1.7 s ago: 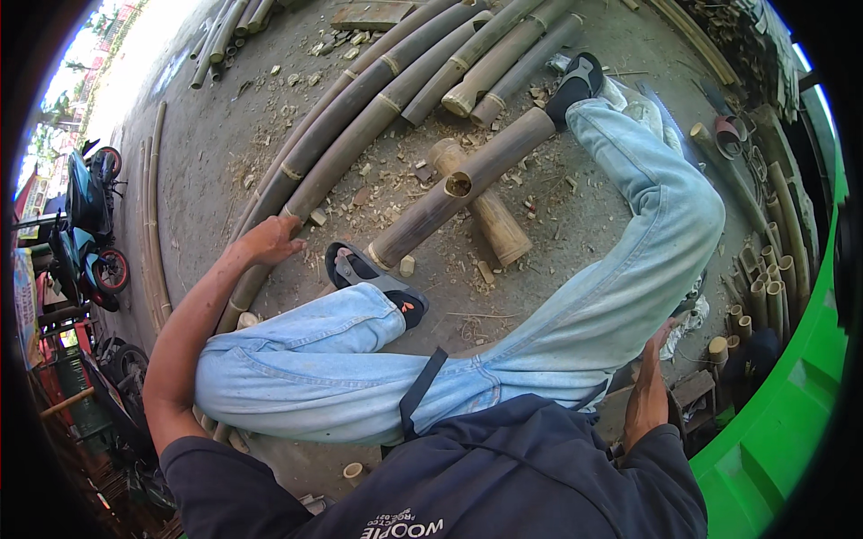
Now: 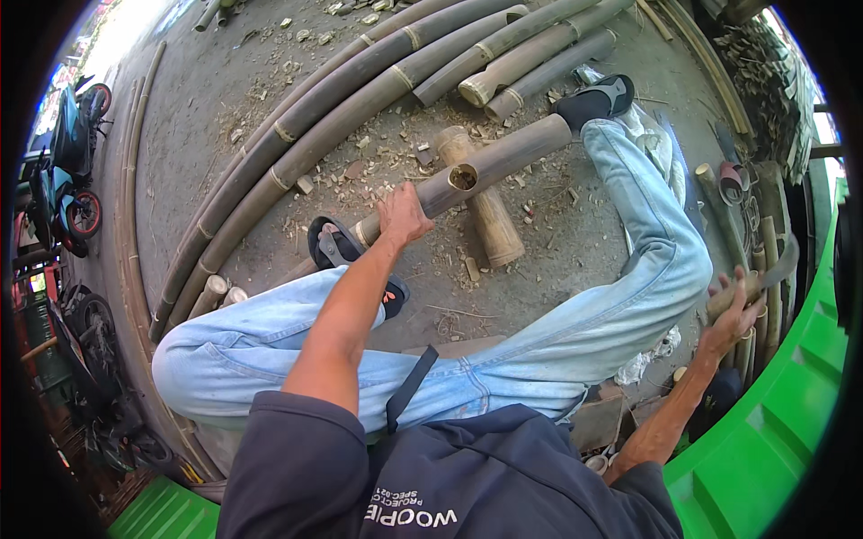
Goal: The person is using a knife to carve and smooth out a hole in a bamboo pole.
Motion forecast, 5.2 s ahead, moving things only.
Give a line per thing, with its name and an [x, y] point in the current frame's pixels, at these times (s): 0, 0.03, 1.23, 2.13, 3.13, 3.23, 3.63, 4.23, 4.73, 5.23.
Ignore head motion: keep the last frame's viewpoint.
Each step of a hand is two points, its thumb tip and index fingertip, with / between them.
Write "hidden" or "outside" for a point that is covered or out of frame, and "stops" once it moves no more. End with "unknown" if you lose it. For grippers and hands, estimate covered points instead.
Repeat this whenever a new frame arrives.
curved knife with wooden handle: [759, 282] [768, 273] [506, 222] [509, 208] [521, 199] [523, 183] [450, 130] [463, 131] [435, 146] [464, 131]
left hand: [431, 224]/[412, 195] [433, 224]/[414, 194] [513, 209]/[506, 226] [518, 192]/[521, 209] [510, 197]/[526, 224] [508, 176]/[520, 201] [401, 98]/[406, 114] [448, 85]/[438, 92] [404, 112]/[393, 126] [448, 83]/[430, 93]
right hand: [735, 284]/[748, 279] [740, 272]/[753, 263] [504, 249]/[512, 215] [515, 223]/[513, 199] [548, 214]/[544, 186] [550, 186]/[552, 165] [431, 111]/[443, 112] [437, 119]/[445, 115] [411, 152]/[413, 145] [440, 131]/[447, 116]

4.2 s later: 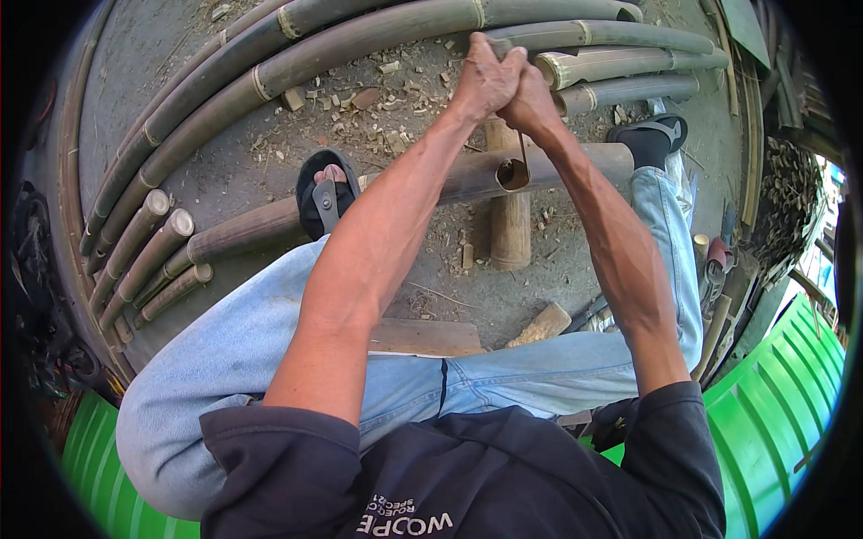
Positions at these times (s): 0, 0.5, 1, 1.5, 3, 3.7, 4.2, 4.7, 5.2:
curved knife with wooden handle: [515, 108] [482, 117] [524, 115] [546, 127] [572, 167] [496, 118] [527, 117] [449, 143] [505, 122]
left hand: [528, 51]/[504, 48] [463, 61]/[437, 69] [537, 54]/[501, 49] [586, 86]/[554, 62] [624, 178]/[618, 147] [515, 55]/[489, 63] [570, 71]/[543, 58] [423, 92]/[409, 105] [546, 76]/[513, 58]
right hand: [490, 80]/[497, 76] [448, 113]/[449, 100] [494, 100]/[506, 85] [524, 100]/[546, 96] [579, 143]/[580, 153] [485, 76]/[483, 86] [521, 73]/[519, 78] [425, 138]/[431, 144] [491, 87]/[490, 88]

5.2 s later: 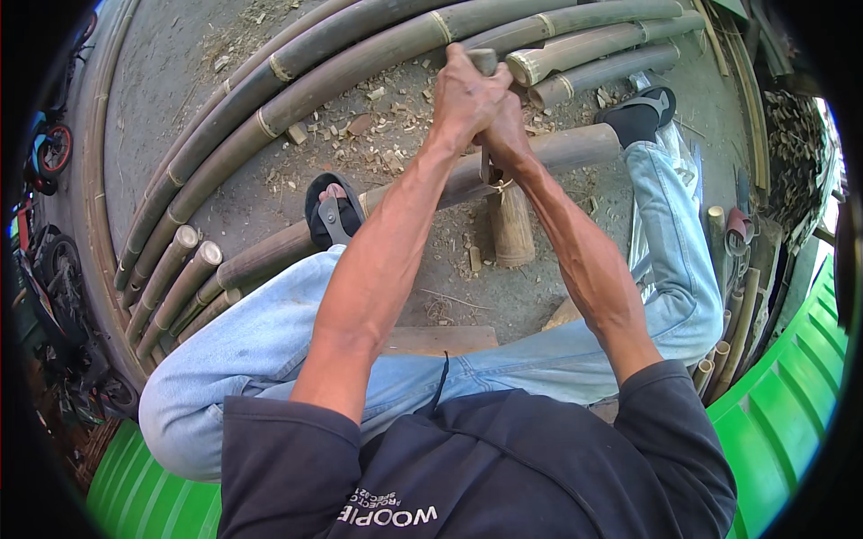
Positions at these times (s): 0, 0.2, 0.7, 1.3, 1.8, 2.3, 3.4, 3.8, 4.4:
curved knife with wooden handle: [484, 124] [466, 132] [434, 162] [539, 127] [470, 128] [496, 118] [494, 226] [512, 216] [509, 226]
left hand: [511, 72]/[480, 63] [466, 74]/[431, 77] [405, 127]/[371, 148] [583, 100]/[568, 87] [458, 81]/[429, 89] [474, 144]/[451, 138] [513, 201]/[495, 217] [527, 199]/[517, 220] [521, 219]/[509, 226]
right hand: [465, 94]/[467, 96] [440, 116]/[441, 111] [418, 176]/[415, 160] [528, 109]/[535, 105] [443, 120]/[446, 120] [461, 100]/[468, 99] [461, 254]/[472, 247] [511, 250]/[520, 223] [489, 254]/[500, 245]

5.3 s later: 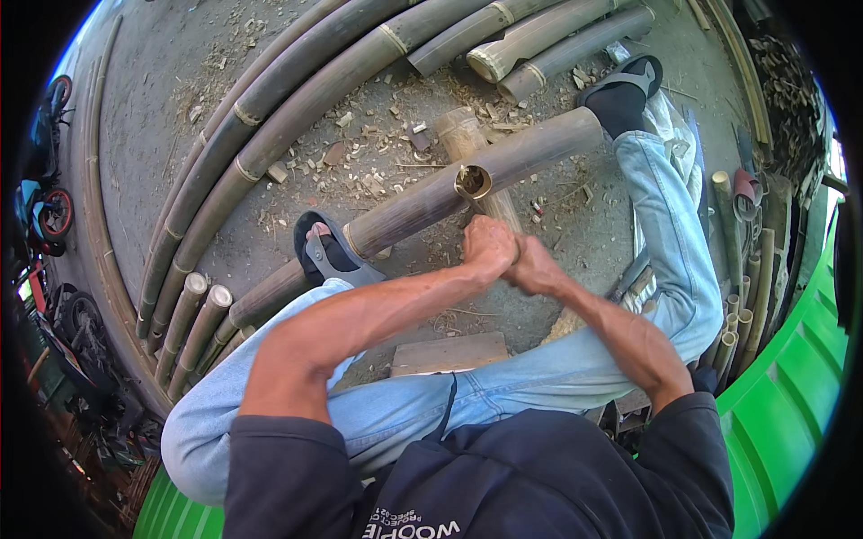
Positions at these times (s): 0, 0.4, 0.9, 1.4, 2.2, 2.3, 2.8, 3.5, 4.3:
curved knife with wooden handle: [496, 232] [495, 223] [451, 236] [497, 237] [506, 222] [511, 223] [525, 206] [487, 249] [481, 228]
left hand: [498, 219]/[492, 234] [503, 211]/[507, 229] [468, 221]/[455, 226] [435, 225]/[391, 226] [490, 188]/[441, 178] [489, 188]/[441, 179] [486, 185]/[440, 180] [468, 207]/[443, 176] [463, 207]/[440, 174]
right hand: [490, 266]/[495, 255] [512, 255]/[518, 234] [434, 248]/[442, 244] [496, 260]/[511, 240] [507, 213]/[505, 212] [508, 210]/[505, 210] [512, 194]/[508, 196] [485, 262]/[483, 214] [476, 244]/[490, 200]

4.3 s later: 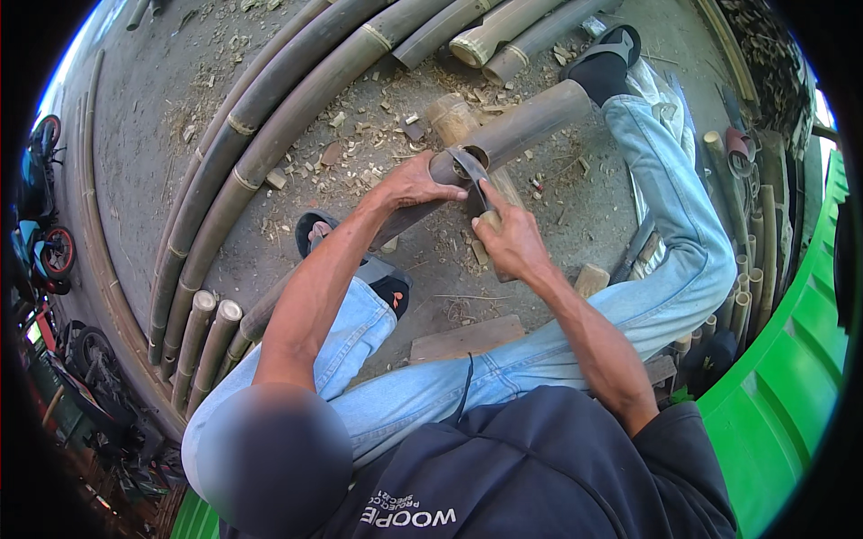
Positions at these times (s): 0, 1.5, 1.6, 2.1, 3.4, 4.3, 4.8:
bamboo pole with a round hole: [418, 198] [425, 195] [427, 189] [425, 199] [424, 197] [416, 192] [404, 175]
curved knife with wooden handle: [485, 208] [506, 222] [508, 215] [541, 210] [537, 173] [577, 217] [595, 184]
left hand: [465, 191]/[438, 164] [479, 195]/[437, 161] [481, 197]/[438, 157] [507, 189]/[455, 143] [503, 179]/[454, 144] [436, 202]/[423, 155] [422, 185]/[409, 147]
right hand: [482, 224]/[491, 180] [502, 239]/[511, 204] [507, 234]/[516, 199] [536, 196]/[526, 201] [522, 172]/[538, 179] [574, 243]/[566, 206] [589, 204]/[593, 174]

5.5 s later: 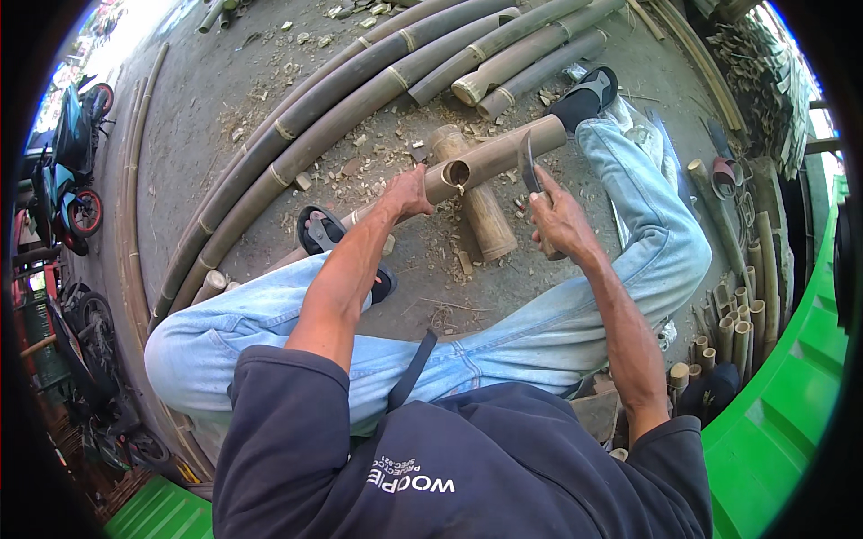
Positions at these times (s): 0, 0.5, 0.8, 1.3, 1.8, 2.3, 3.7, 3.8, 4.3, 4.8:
curved knife with wooden handle: [538, 197] [481, 221] [485, 215] [496, 209] [504, 197] [504, 181] [464, 218] [457, 212] [491, 218] [466, 238]
left hand: [430, 214]/[420, 179] [473, 188]/[442, 177] [475, 184]/[440, 181] [475, 184]/[439, 184] [475, 182]/[440, 184] [472, 179]/[440, 184] [453, 184]/[433, 180] [454, 181]/[434, 180] [447, 211]/[429, 183] [454, 212]/[435, 178]
right hand: [534, 200]/[539, 168] [480, 225]/[486, 201] [485, 219]/[485, 196] [496, 208]/[486, 188] [503, 196]/[487, 183] [499, 181]/[478, 175] [448, 227]/[461, 226] [447, 224]/[461, 223] [480, 216]/[487, 222] [460, 236]/[461, 251]

